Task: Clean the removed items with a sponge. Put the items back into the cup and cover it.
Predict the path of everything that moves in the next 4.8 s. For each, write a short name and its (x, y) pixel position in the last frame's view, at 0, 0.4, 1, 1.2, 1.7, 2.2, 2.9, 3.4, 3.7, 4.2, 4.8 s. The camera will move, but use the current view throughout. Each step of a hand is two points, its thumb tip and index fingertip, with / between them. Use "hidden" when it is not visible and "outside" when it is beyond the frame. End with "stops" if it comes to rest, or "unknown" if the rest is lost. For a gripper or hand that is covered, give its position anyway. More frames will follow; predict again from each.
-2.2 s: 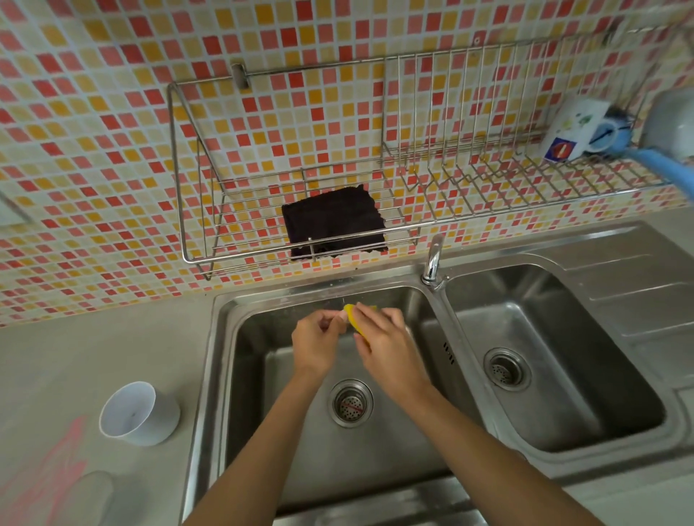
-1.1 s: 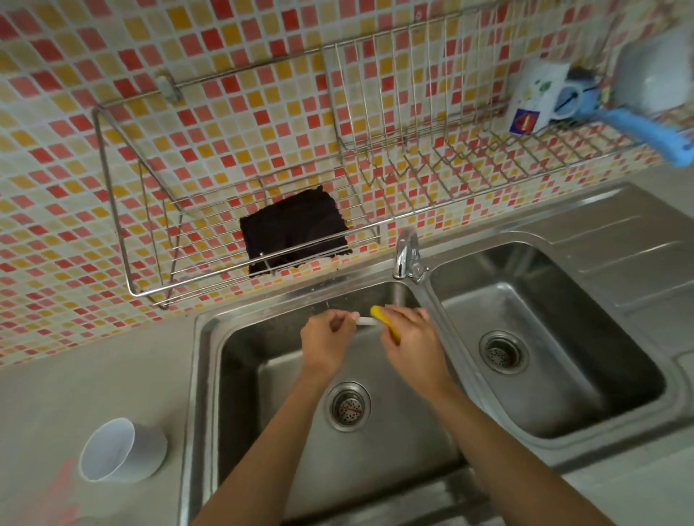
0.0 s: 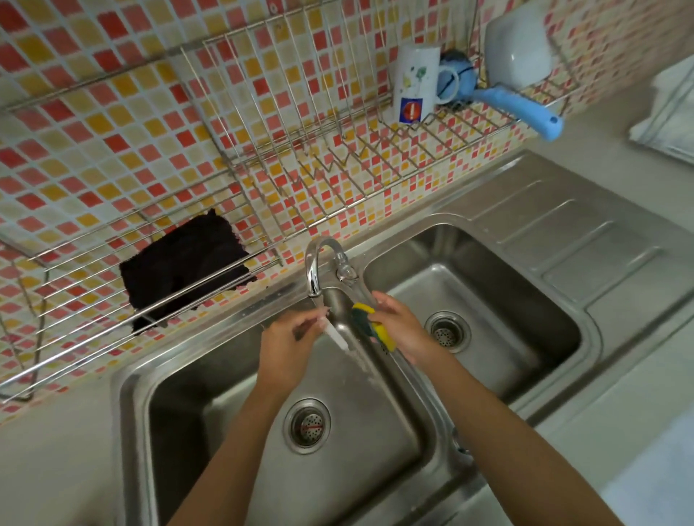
yellow and green sponge: (372, 326) (372, 338) (343, 342) (344, 336) (341, 300) (355, 284) (337, 370) (41, 305) (81, 314) (94, 309) (94, 309)
small white stick: (334, 333) (335, 326) (261, 393) (254, 401) (260, 394) (264, 376) (224, 436) (38, 517) outside outside outside
left hand: (321, 323)/(323, 310) (324, 320)/(329, 306) (243, 392)/(242, 378) (237, 400)/(235, 384) (244, 392)/(242, 378) (248, 376)/(245, 365) (213, 435)/(211, 428) outside outside outside outside
right hand: (369, 317)/(372, 294) (366, 324)/(359, 316) (323, 319)/(319, 329) (327, 318)/(322, 324) (332, 301)/(328, 299) (348, 279)/(345, 278) (330, 385)/(340, 374) outside/(26, 288) (57, 304)/(72, 313) outside/(1, 498) outside

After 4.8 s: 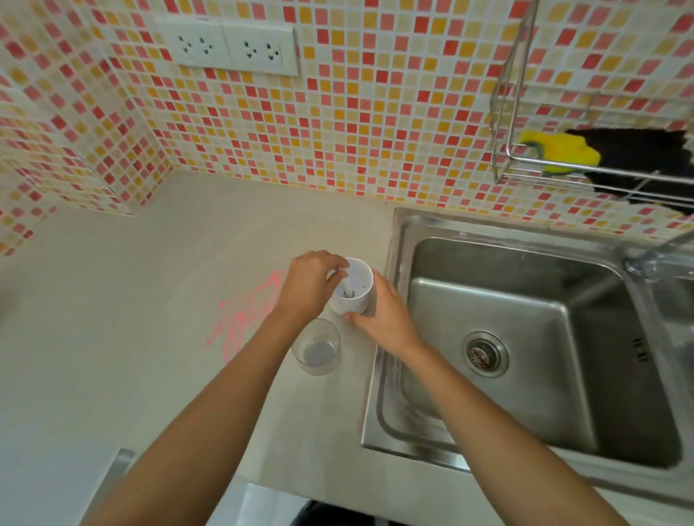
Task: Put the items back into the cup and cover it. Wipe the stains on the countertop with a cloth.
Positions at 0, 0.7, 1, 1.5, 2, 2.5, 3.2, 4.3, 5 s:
small white stick: (346, 285) (336, 311) (331, 322) hidden hidden hidden hidden hidden hidden
white cup-shaped cover: (351, 287) (364, 311) (358, 316) (323, 313) (328, 313) (327, 316) (316, 312) stops
black cloth: (640, 165) (640, 165) (640, 165) (640, 165) (640, 165) (640, 165) (640, 165) (625, 164) outside
left hand: (341, 270)/(344, 266) (277, 359)/(279, 311) (328, 364)/(308, 320) (347, 342)/(313, 294) (349, 347)/(318, 300) (347, 348)/(317, 303) (355, 347)/(340, 302) (636, 159)/(600, 96) (602, 215)/(583, 150)
right hand: (339, 313)/(359, 270) (364, 343)/(369, 291) (364, 343)/(349, 290) (305, 312)/(302, 272) (325, 284)/(313, 288) (330, 286)/(314, 287) (395, 340)/(412, 307) (601, 164)/(601, 138) outside

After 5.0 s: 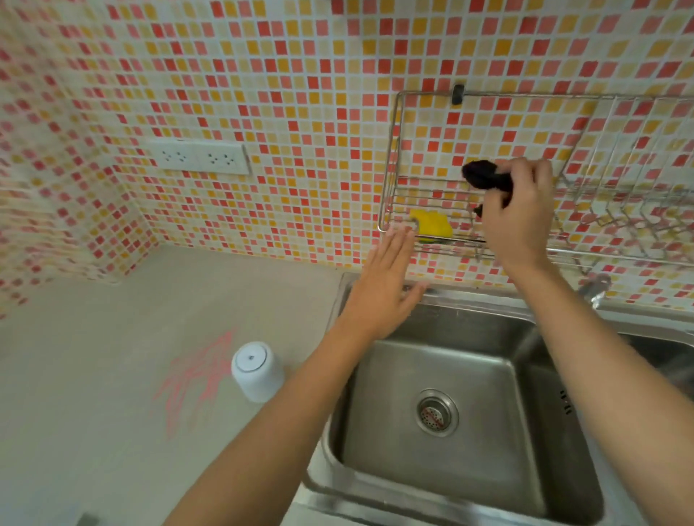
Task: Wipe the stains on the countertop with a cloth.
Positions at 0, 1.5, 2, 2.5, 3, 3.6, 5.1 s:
white cup-shaped cover: (257, 371) (115, 338) (117, 339) (99, 335) (92, 316) (128, 301) (132, 290)
black cloth: (490, 182) (257, 349) (198, 392) (234, 370) (142, 421) (166, 399) (161, 386)
left hand: (427, 275)/(409, 229) (118, 354)/(85, 325) (110, 355)/(78, 325) (94, 352)/(61, 321) (92, 331)/(54, 301) (130, 314)/(99, 285) (133, 303)/(102, 276)
right hand: (503, 183)/(500, 167) (233, 341)/(247, 325) (170, 391)/(183, 369) (220, 370)/(228, 350) (102, 430)/(116, 399) (129, 405)/(145, 376) (133, 390)/(138, 364)

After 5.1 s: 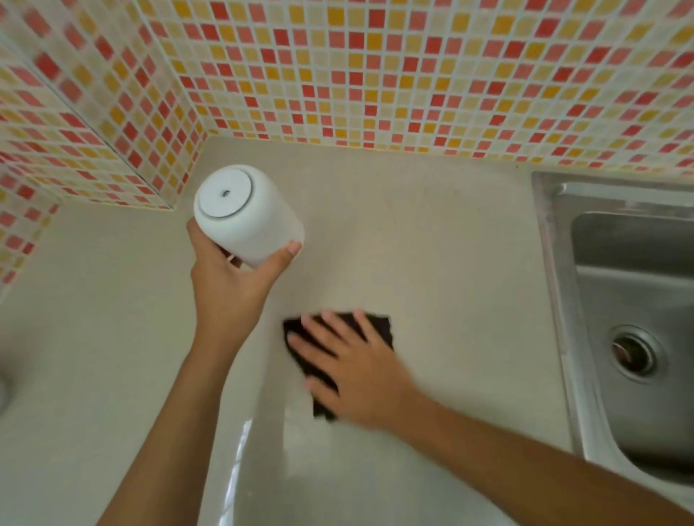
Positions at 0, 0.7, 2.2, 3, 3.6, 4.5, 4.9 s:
white cup-shaped cover: (247, 215) (273, 226) (359, 235) (385, 233) (393, 286) (427, 306) (427, 306)
black cloth: (336, 360) (365, 232) (494, 343) (358, 466) (490, 401) (518, 403) (515, 407)
left hand: (294, 248)/(222, 197) (318, 259)/(252, 203) (396, 277)/(340, 213) (424, 279)/(360, 213) (431, 327)/(370, 265) (485, 398)/(499, 391) (495, 345)/(487, 336)
right hand: (309, 376)/(296, 334) (333, 234)/(339, 204) (463, 352)/(460, 309) (329, 489)/(320, 429) (451, 405)/(457, 354) (559, 386)/(565, 364) (568, 383)/(563, 377)

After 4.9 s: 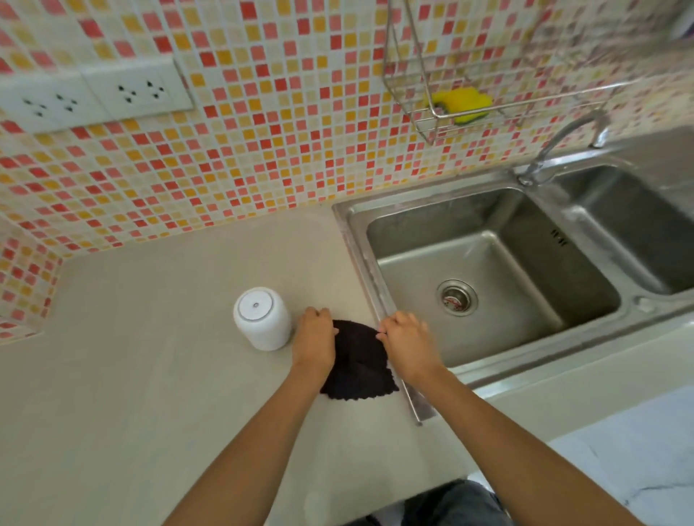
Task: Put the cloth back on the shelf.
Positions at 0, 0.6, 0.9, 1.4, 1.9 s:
black cloth: (358, 361) (467, 227) (576, 112) (551, 65) (528, 89)
left hand: (331, 325)/(327, 322) (442, 209)/(437, 207) (550, 66)/(537, 62) (529, 25)/(518, 32) (534, 96)/(503, 75)
right hand: (378, 329)/(380, 327) (508, 199)/(507, 205) (621, 52)/(617, 59) (583, 12)/(579, 21) (535, 83)/(521, 73)

